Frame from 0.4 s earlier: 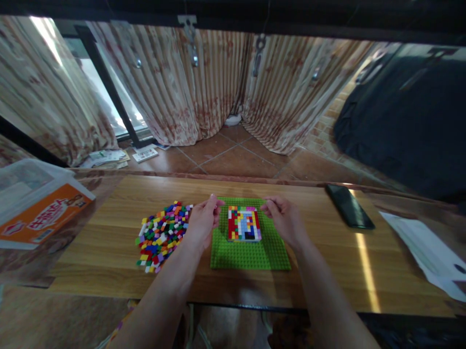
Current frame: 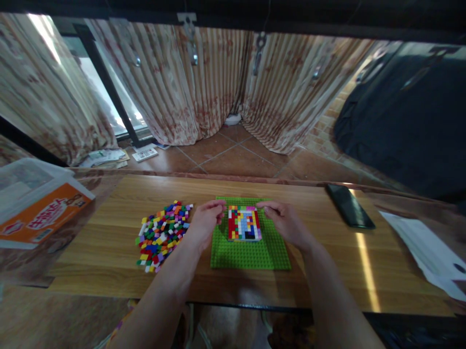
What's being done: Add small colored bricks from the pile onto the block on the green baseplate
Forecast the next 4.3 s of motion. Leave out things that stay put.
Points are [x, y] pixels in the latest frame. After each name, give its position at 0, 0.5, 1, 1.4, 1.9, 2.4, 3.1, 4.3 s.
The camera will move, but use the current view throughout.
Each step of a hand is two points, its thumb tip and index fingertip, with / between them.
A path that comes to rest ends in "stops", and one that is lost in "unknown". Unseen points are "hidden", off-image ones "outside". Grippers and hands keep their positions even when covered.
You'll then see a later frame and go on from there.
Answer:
left hand: [226, 207]/[227, 205] [233, 210]/[234, 209] [233, 211]/[235, 210] [233, 211]/[235, 209] [233, 212]/[235, 210] [223, 196]/[227, 202] [226, 191]/[245, 196] [209, 198]/[212, 199]
right hand: [264, 208]/[254, 207] [259, 208]/[253, 206] [258, 210]/[253, 205] [256, 209]/[252, 207] [256, 210]/[251, 209] [259, 206]/[254, 202] [240, 211]/[234, 206] [254, 212]/[252, 215]

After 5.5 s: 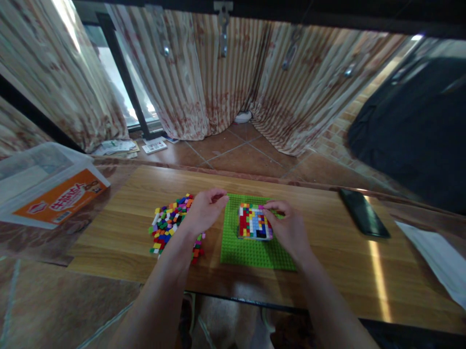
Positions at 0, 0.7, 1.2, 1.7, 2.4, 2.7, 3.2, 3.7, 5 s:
blue brick: hidden hidden hidden [177, 194] [253, 208] [266, 202] [258, 209] stops
left hand: [229, 199]/[233, 199] [182, 189]/[184, 187] [180, 203]/[182, 203] [177, 194]/[178, 194] [251, 210]/[255, 208] [243, 197]/[240, 195] [237, 198]/[236, 195] [238, 201]/[238, 198] [250, 208]/[255, 207]
right hand: [264, 208]/[262, 209] [261, 209]/[265, 202] [268, 206]/[270, 201] [273, 203]/[272, 199] [258, 210]/[248, 207] [272, 205]/[265, 202] [264, 210]/[258, 210] [260, 209]/[259, 208] [263, 206]/[262, 202]

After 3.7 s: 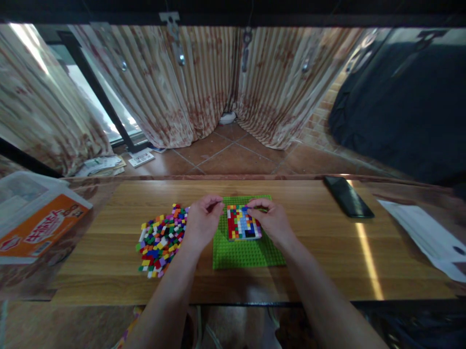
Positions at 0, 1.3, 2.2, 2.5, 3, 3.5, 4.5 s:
left hand: [224, 205]/[224, 202] [237, 210]/[242, 208] [238, 212]/[242, 207] [239, 212]/[243, 206] [238, 211]/[240, 203] [157, 220]/[159, 218] [167, 222]/[166, 222]

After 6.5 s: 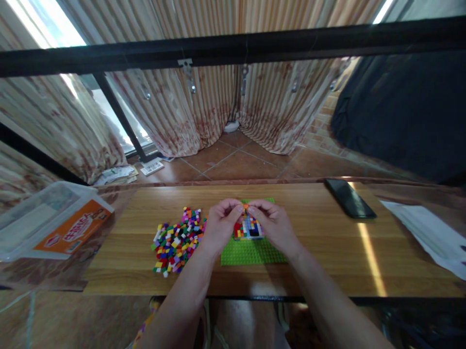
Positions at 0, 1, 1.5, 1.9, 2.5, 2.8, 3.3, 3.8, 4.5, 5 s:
orange brick: [246, 207] [238, 210] [237, 210] [238, 209] [239, 209] hidden hidden hidden hidden hidden
left hand: [247, 207]/[245, 211] [231, 208]/[231, 210] [232, 208]/[231, 210] [231, 208]/[230, 210] [234, 210]/[232, 211] [236, 211]/[237, 212] [233, 212]/[236, 214] [228, 211]/[230, 210] [229, 213]/[233, 213] [230, 214]/[234, 214]
right hand: [248, 208]/[245, 212] [241, 212]/[238, 215] [242, 210]/[239, 212] [241, 211]/[243, 207] [243, 209]/[243, 205] [241, 206]/[237, 205] [242, 206]/[239, 208] [241, 212]/[239, 213] [241, 211]/[240, 212] [241, 207]/[240, 209]

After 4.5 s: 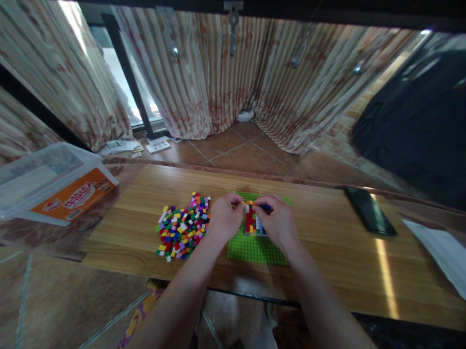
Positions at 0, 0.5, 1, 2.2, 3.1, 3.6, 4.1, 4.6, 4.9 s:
left hand: [241, 205]/[245, 205] [242, 207]/[247, 207] [245, 206]/[251, 205] [246, 203]/[247, 208] [197, 176]/[198, 183] [155, 166]/[158, 173] [127, 171]/[132, 177] [112, 171]/[121, 178] [106, 174]/[114, 178]
right hand: [256, 205]/[254, 206] [255, 201]/[253, 203] [254, 201]/[251, 203] [251, 201]/[249, 204] [218, 238]/[213, 234] [172, 278]/[160, 272] [166, 254]/[161, 252] [178, 226]/[172, 223] [166, 220]/[162, 222]

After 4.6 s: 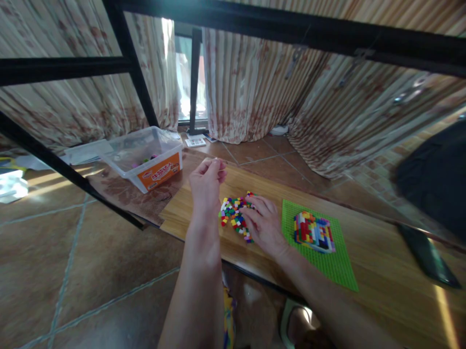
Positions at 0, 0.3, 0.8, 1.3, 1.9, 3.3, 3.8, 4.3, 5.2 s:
white brick: hidden hidden hidden [236, 202] [351, 222] [341, 220] [325, 220] hidden hidden
left hand: [224, 157]/[223, 163] [218, 158]/[218, 162] [216, 157]/[217, 162] [222, 156]/[220, 162] [295, 192]/[292, 195] [322, 213]/[319, 213] [323, 216]/[320, 216] [321, 217]/[319, 218] [260, 199]/[262, 201]
right hand: [243, 215]/[237, 211] [228, 208]/[222, 209] [224, 204]/[224, 208] [241, 205]/[236, 207] [356, 228]/[347, 224] [342, 221]/[330, 219] [332, 219]/[322, 219] [331, 219]/[321, 219] [339, 219]/[328, 219]

